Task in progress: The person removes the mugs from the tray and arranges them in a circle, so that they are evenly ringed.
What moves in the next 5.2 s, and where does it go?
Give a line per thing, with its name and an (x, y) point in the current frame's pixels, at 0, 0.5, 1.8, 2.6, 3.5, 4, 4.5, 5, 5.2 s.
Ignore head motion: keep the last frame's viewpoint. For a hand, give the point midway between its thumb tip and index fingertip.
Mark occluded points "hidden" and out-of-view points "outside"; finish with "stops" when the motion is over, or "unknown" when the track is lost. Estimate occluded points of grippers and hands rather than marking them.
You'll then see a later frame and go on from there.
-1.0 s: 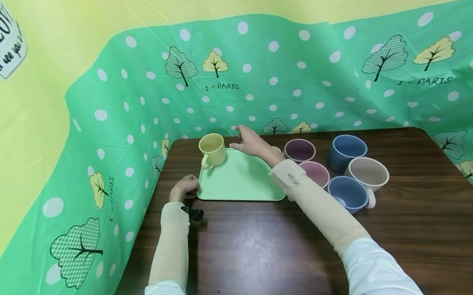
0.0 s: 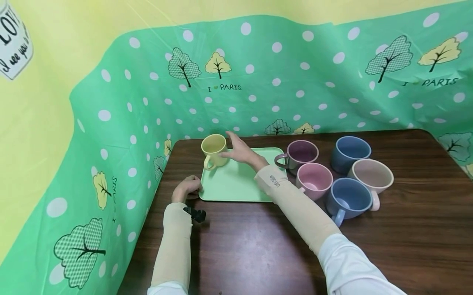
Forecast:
yellow mug: (214, 151) (215, 151) (218, 154) (221, 157) (222, 160) (224, 162) (225, 166) (227, 168) (228, 169)
right hand: (229, 142) (229, 144) (229, 145) (228, 152) (225, 155) (226, 158) (228, 162) stops

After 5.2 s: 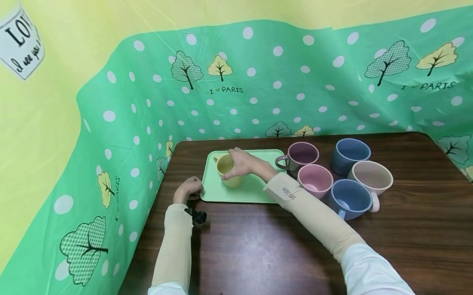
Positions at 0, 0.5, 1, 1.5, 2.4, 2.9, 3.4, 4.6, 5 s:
yellow mug: (229, 170) (235, 163) (251, 149) (269, 137) (296, 129) (312, 133) (317, 138) (320, 142) (320, 142)
right hand: (232, 165) (240, 159) (256, 144) (273, 133) (302, 124) (318, 130) (324, 135) stops

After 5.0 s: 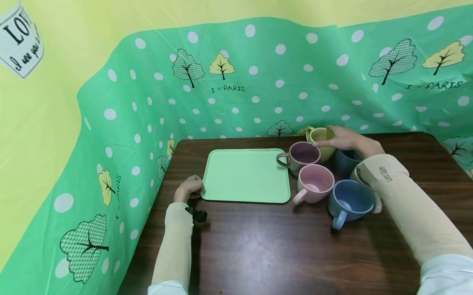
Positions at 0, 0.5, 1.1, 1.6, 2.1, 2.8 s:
right hand: (328, 135) (329, 136) (333, 132) (335, 131) (337, 131) (339, 126)

